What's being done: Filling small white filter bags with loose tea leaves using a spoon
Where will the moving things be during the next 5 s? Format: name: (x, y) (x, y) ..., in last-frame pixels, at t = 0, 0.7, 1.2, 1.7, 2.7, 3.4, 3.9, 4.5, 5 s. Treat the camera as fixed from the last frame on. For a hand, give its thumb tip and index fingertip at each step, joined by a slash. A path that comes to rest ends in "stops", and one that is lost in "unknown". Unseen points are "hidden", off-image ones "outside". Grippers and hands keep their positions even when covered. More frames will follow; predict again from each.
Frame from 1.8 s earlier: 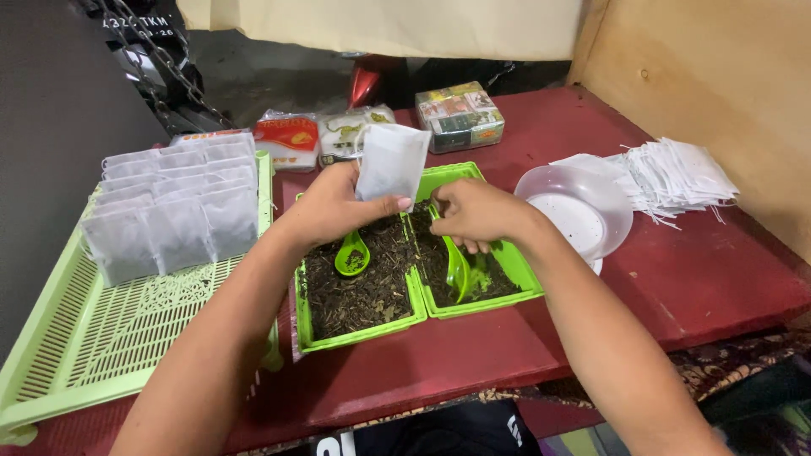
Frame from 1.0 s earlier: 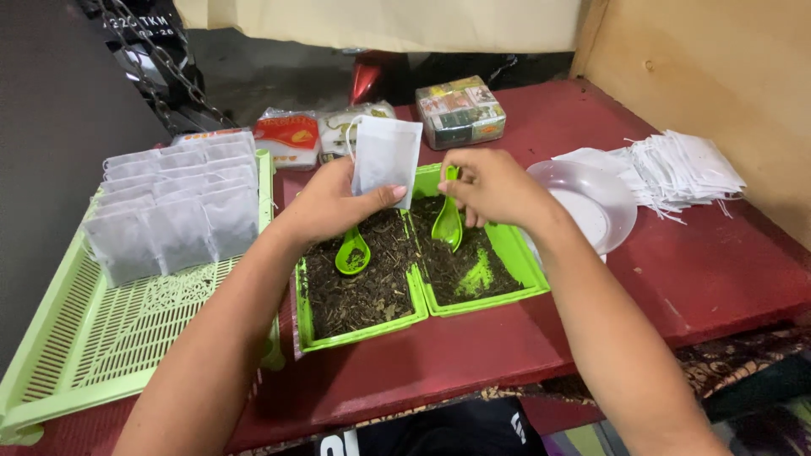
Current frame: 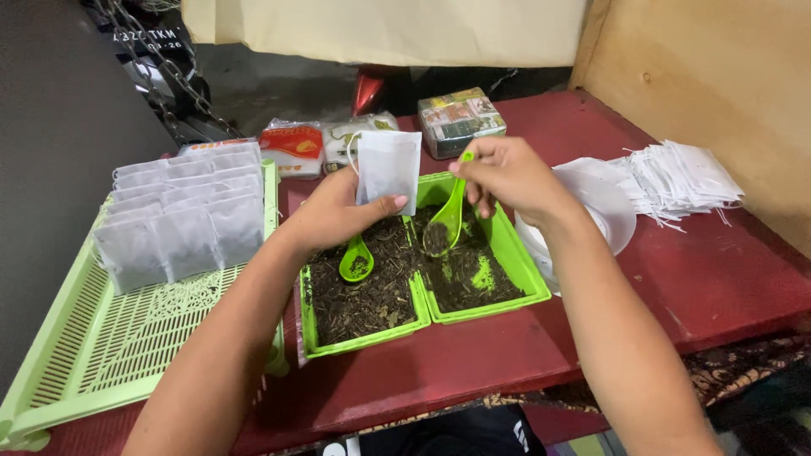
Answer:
white drawstring filter bag: (389, 170) (406, 201) (408, 207) (406, 205) (406, 201) (391, 178) (396, 175) (401, 191) (402, 196)
green plastic spoon: (450, 213) (475, 140) (453, 143) (449, 138) (458, 129) (474, 239) (483, 251) stops
left hand: (399, 209)/(395, 185) (405, 233)/(404, 216) (408, 240)/(407, 226) (412, 235)/(408, 224) (411, 233)/(408, 221) (402, 219)/(411, 196) (404, 214)/(406, 195) (398, 188)/(394, 183) (394, 186)/(391, 186)
right hand: (456, 170)/(457, 171) (515, 106)/(518, 111) (491, 111)/(493, 114) (490, 110)/(491, 110) (497, 105)/(498, 109) (458, 201)/(464, 199) (437, 189)/(431, 179) (418, 189)/(421, 182) (416, 191)/(429, 197)

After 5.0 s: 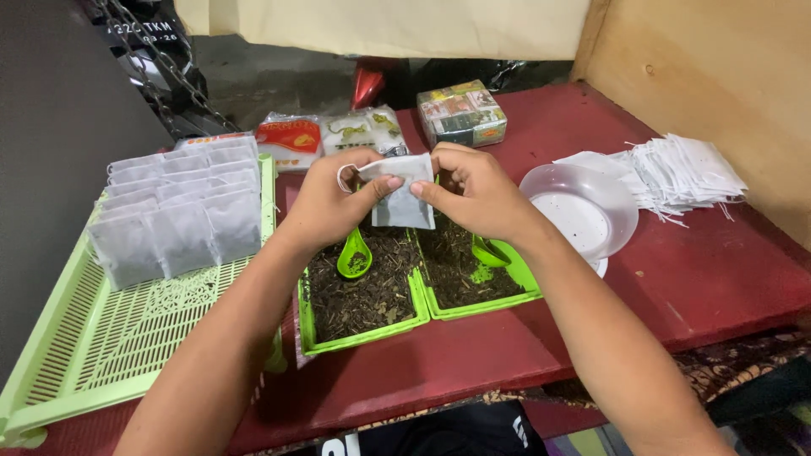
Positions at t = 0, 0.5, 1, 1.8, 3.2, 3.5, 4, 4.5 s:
white drawstring filter bag: (402, 190) (404, 192) (407, 189) (412, 186) (409, 174) (414, 149) (408, 148) (406, 148)
left hand: (394, 180)/(391, 180) (403, 185)/(394, 184) (410, 190)/(398, 187) (418, 182)/(416, 175) (401, 173)/(415, 168) (408, 193)/(411, 177) (417, 184)/(400, 187) (415, 184)/(407, 171)
right hand: (416, 186)/(430, 192) (415, 186)/(427, 191) (410, 194)/(416, 194) (417, 180)/(425, 188) (427, 193)/(424, 205) (431, 171)/(421, 181) (425, 183)/(417, 175) (425, 184)/(421, 178)

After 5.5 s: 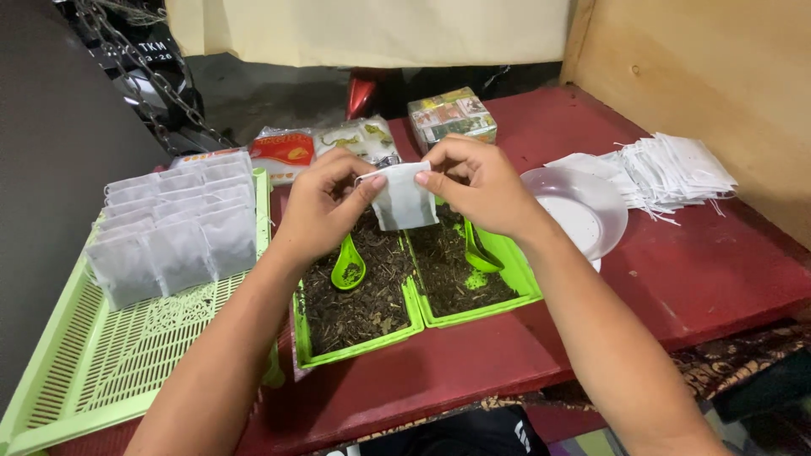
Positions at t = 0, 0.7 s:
white drawstring filter bag: (403, 196) (418, 215)
left hand: (384, 182)/(381, 180) (397, 198)/(397, 198)
right hand: (421, 173)/(420, 171) (450, 193)/(442, 193)

